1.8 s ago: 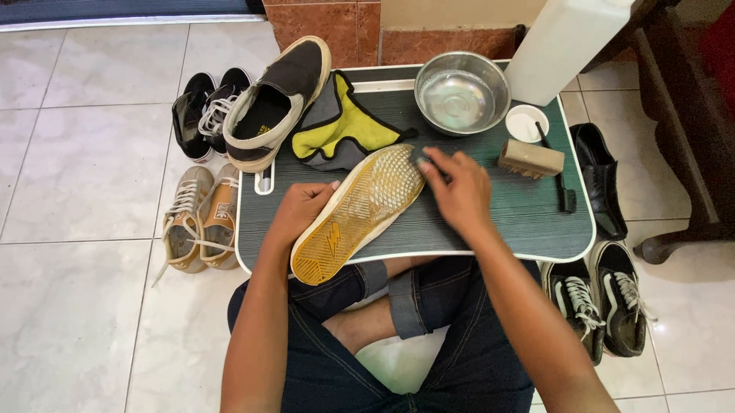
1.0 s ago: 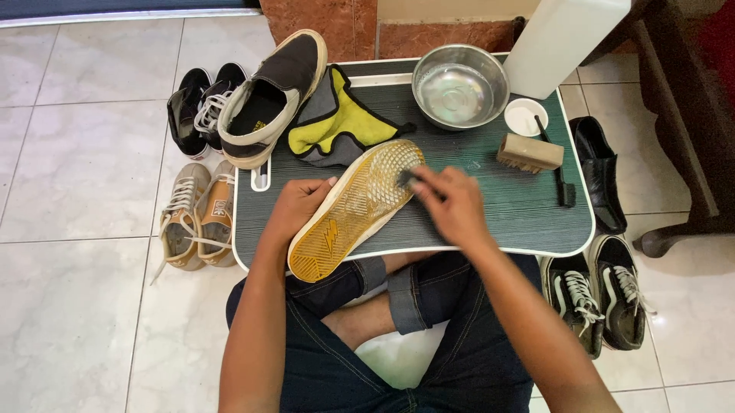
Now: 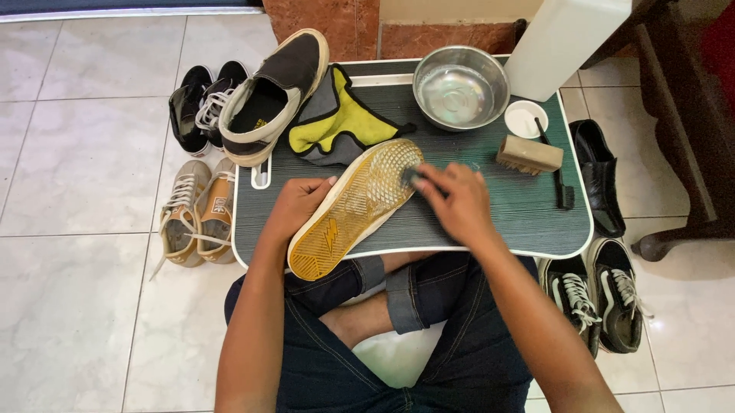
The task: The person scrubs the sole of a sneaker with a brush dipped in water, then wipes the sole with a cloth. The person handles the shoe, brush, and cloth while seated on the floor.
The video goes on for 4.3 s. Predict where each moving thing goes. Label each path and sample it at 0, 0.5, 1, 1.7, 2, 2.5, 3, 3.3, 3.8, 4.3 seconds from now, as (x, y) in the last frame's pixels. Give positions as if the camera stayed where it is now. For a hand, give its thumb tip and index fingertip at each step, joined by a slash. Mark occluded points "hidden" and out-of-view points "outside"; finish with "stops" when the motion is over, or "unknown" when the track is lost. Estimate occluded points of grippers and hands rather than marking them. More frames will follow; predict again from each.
small black brush with green handle: (434, 187) (429, 207) (429, 202) (395, 186) (420, 162) (406, 172) (415, 182) (433, 159) (409, 167) (412, 201)
right hand: (420, 186)/(418, 171) (412, 207)/(413, 190) (414, 204)/(416, 186) (380, 186)/(378, 169) (406, 152)/(407, 139) (390, 168)/(393, 153) (399, 178)/(403, 164) (417, 153)/(419, 140) (392, 165)/(395, 148) (397, 203)/(397, 185)

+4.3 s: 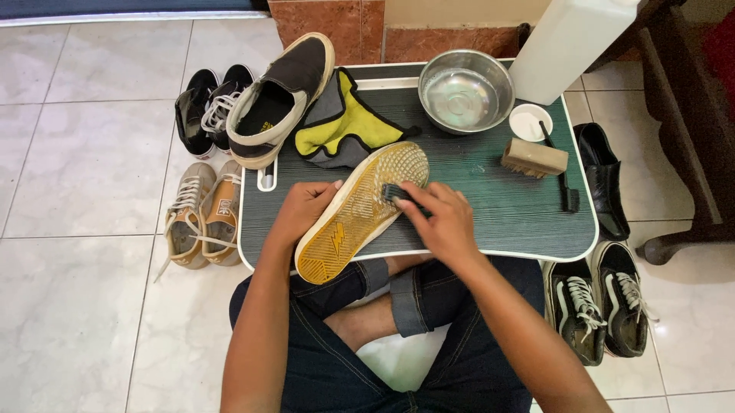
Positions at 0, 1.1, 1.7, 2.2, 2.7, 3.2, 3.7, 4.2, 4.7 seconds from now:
small black brush with green handle: (417, 204) (424, 219) (472, 186) (474, 190) (472, 193) stops
yellow and grey cloth: (346, 123) (346, 123) (346, 123) (346, 123) (328, 128) (342, 88) (468, 190) (475, 213) (379, 188)
left hand: (339, 184)/(339, 206) (338, 183)/(341, 201) (338, 181)/(338, 204) (339, 181)/(338, 201) (336, 181)/(332, 202) (340, 179)/(322, 206) (339, 180)/(339, 200) stops
right hand: (402, 205)/(402, 187) (407, 217)/(407, 200) (469, 197)/(458, 184) (464, 201)/(461, 189) (326, 121)/(347, 102) (365, 49)/(360, 43) (556, 161)/(550, 153) (577, 201)/(566, 198) (360, 217)/(346, 186)

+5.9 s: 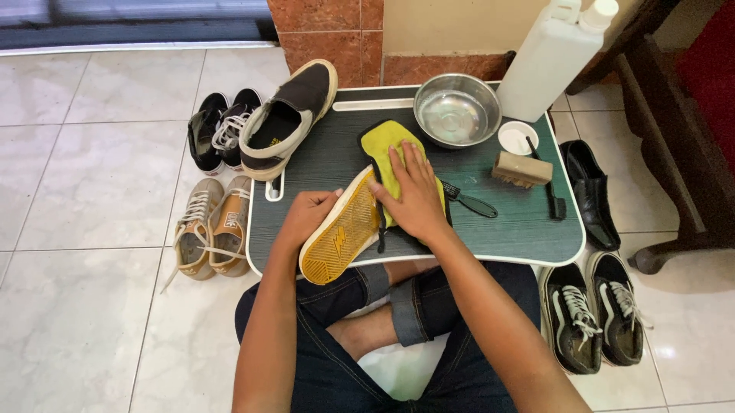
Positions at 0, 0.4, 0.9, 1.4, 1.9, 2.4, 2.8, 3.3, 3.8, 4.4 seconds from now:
sneaker with yellow rubber sole: (359, 220) (357, 220) (356, 218) (344, 223) (339, 223) (344, 222) (342, 222) (340, 220) (344, 218) (338, 222)
yellow and grey cloth: (401, 176) (408, 188) (405, 224) (402, 176) (377, 195) (421, 197) (414, 208) (368, 200) (393, 202) (382, 199)
left hand: (342, 193)/(343, 212) (342, 190)/(345, 209) (336, 191)/(341, 207) (329, 194)/(328, 213) (320, 198)/(318, 214) (326, 194)/(331, 210) stops
right hand: (370, 186)/(390, 149) (380, 192)/(380, 169) (397, 239)/(390, 239) (387, 175)/(384, 162) (359, 222)/(346, 202) (396, 190)/(398, 170) (370, 231)/(373, 208) (341, 209)/(334, 178) (398, 175)/(399, 158) (350, 214)/(348, 203)

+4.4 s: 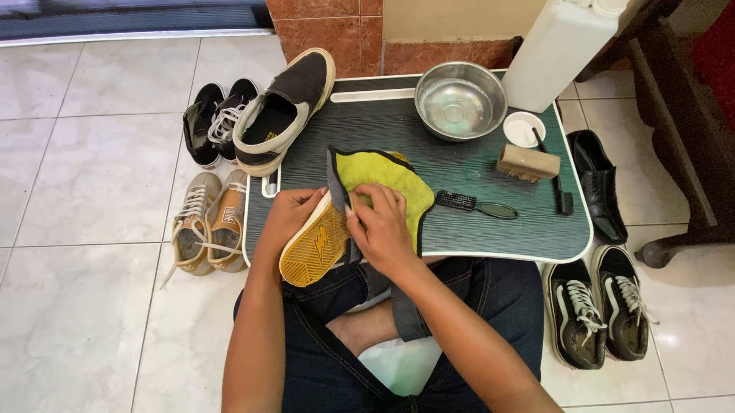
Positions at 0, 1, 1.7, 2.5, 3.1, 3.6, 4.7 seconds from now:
yellow and grey cloth: (382, 195) (397, 200) (394, 197) (346, 234) (406, 182) (401, 198) (378, 178)
right hand: (349, 211)/(347, 199) (358, 208)/(375, 217) (364, 204)/(365, 188) (324, 269)/(304, 249) (425, 156)/(420, 128) (403, 179)/(398, 146) (385, 201)/(363, 167)

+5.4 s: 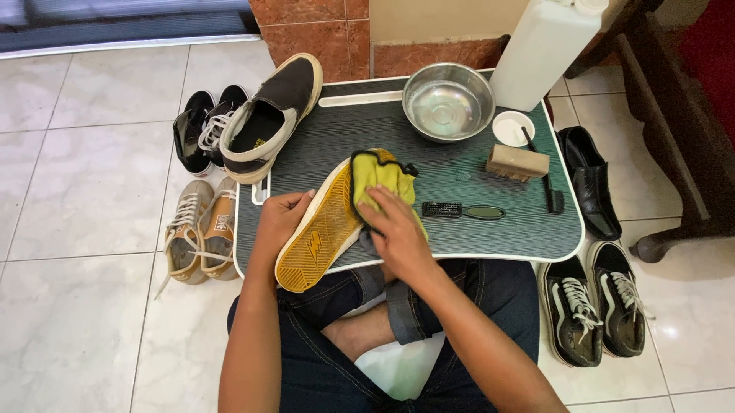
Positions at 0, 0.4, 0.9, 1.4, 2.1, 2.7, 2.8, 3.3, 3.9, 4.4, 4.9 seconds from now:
yellow and grey cloth: (385, 195) (382, 201) (383, 202) (396, 198) (385, 198) (384, 203) (409, 195) (380, 218) (386, 181) (360, 240) (388, 205)
right hand: (374, 229)/(358, 206) (372, 225)/(361, 206) (363, 226)/(360, 210) (394, 194)/(381, 176) (359, 228)/(350, 204) (380, 192)/(374, 183) (438, 161)/(437, 165) (346, 263)/(340, 237) (369, 154)/(381, 137) (319, 285)/(311, 252) (359, 208)/(360, 195)

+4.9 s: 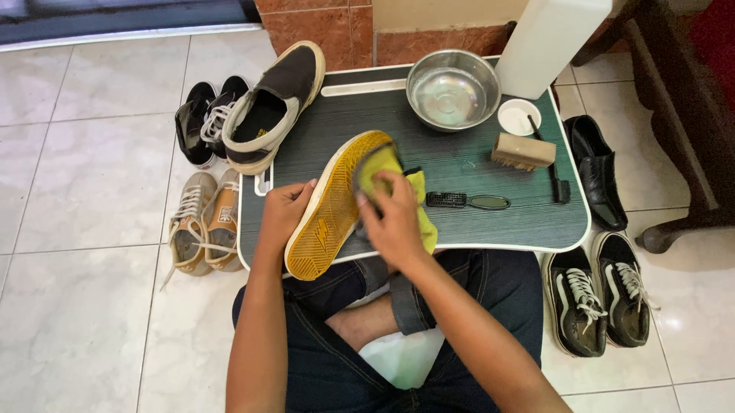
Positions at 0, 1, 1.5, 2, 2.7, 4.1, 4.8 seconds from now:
yellow and grey cloth: (392, 196) (380, 207) (386, 208) (393, 209) (390, 208) (389, 177) (458, 155)
right hand: (363, 199)/(363, 186) (329, 212)/(329, 203) (347, 211)/(348, 210) (353, 214)/(358, 210) (352, 213)/(354, 211) (349, 184)/(339, 155) (466, 151)/(467, 135)

